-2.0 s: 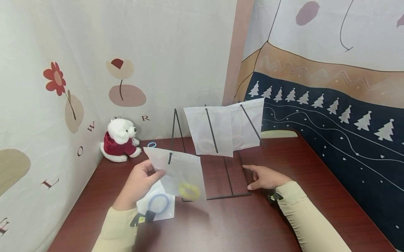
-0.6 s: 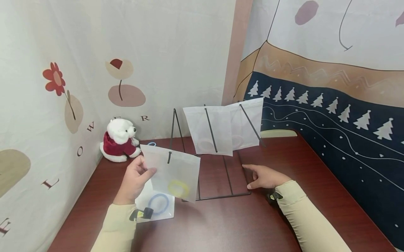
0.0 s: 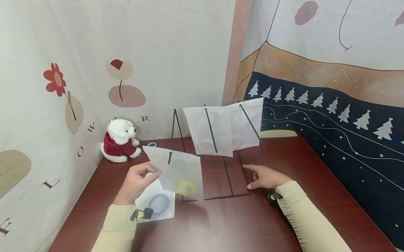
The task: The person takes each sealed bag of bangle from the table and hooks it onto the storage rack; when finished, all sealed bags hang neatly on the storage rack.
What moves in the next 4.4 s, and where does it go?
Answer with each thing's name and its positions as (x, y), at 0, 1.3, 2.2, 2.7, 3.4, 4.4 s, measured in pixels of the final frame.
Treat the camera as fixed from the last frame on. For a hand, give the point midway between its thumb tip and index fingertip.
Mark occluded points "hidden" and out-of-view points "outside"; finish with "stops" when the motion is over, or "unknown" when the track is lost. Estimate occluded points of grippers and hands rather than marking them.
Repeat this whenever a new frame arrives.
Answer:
sealed bag with yellow bangle: (176, 174) (175, 162) (175, 157) (178, 156) (176, 155) (176, 153)
left hand: (152, 175) (159, 170) (161, 167) (165, 177) (164, 175) (157, 163)

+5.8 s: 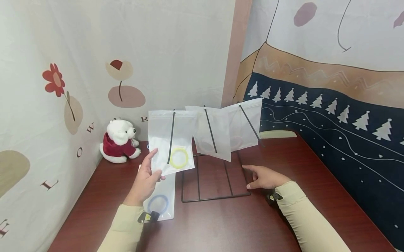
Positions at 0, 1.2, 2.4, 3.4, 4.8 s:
left hand: (153, 161) (153, 167) (131, 171) (134, 177) (136, 176)

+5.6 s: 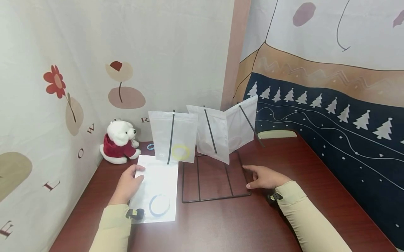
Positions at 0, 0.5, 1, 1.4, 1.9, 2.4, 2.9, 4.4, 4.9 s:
sealed bag with blue bangle: (156, 188) (153, 192) (151, 190) (150, 192) (149, 191) (147, 190) (147, 189) (148, 189) (151, 188)
left hand: (136, 174) (136, 172) (132, 168) (129, 167) (126, 165) (119, 166) (118, 167) (119, 167) (123, 166)

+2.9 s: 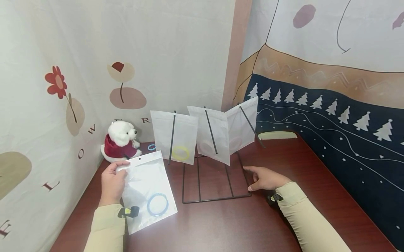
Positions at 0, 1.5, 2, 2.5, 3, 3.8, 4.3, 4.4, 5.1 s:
sealed bag with blue bangle: (148, 190) (148, 189) (152, 189) (157, 182) (164, 184) (171, 187) (172, 185) (172, 184) (174, 181)
left hand: (119, 168) (119, 167) (124, 166) (130, 167) (139, 170) (143, 174) (144, 170) (145, 169) (143, 161)

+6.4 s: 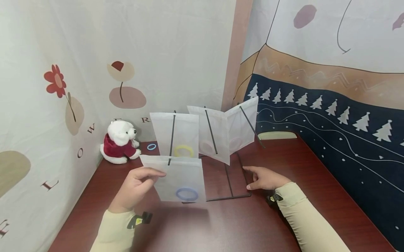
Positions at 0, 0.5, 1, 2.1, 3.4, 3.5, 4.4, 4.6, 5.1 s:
sealed bag with blue bangle: (177, 179) (180, 179) (174, 172) (178, 162) (176, 159) (177, 158) (176, 154) stops
left hand: (154, 177) (159, 178) (155, 168) (163, 175) (160, 168) (159, 166) (155, 164) (159, 167) (161, 170)

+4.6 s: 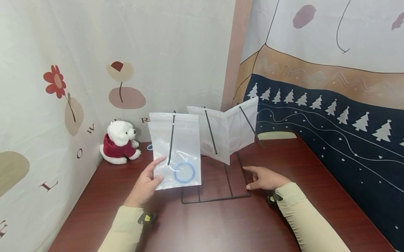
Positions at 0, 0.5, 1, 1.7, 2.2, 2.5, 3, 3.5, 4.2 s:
sealed bag with blue bangle: (177, 155) (178, 154) (177, 151) (174, 146) (174, 145) stops
left hand: (159, 167) (161, 170) (157, 166) (155, 164) (151, 161) (148, 161) (146, 161) (144, 161) (141, 161)

